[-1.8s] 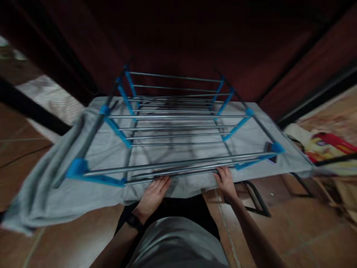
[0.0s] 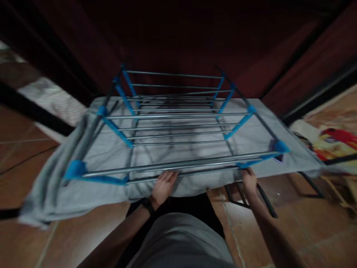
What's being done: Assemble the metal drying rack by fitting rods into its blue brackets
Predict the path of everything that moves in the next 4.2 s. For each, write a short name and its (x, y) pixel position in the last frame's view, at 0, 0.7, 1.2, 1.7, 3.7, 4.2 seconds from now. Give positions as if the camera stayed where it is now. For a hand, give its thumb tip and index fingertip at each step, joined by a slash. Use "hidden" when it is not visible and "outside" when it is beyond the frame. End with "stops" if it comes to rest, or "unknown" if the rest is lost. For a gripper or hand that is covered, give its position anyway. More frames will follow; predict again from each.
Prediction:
metal drying rack with blue brackets: (177, 128) (181, 128) (180, 128) (174, 124) (176, 119) (178, 119)
metal rod: (183, 174) (189, 175) (185, 175) (208, 170) stops
left hand: (171, 181)/(179, 175) (124, 186)/(125, 182) (114, 193)/(116, 187) (173, 157)/(178, 153) (181, 142)/(184, 141) (182, 142)/(184, 141)

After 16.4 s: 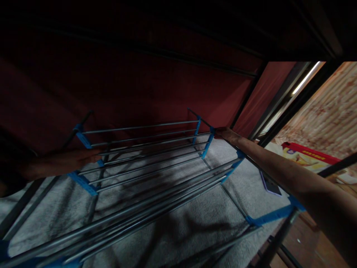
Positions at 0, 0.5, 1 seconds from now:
metal drying rack with blue brackets: (162, 179) (162, 186) (163, 196)

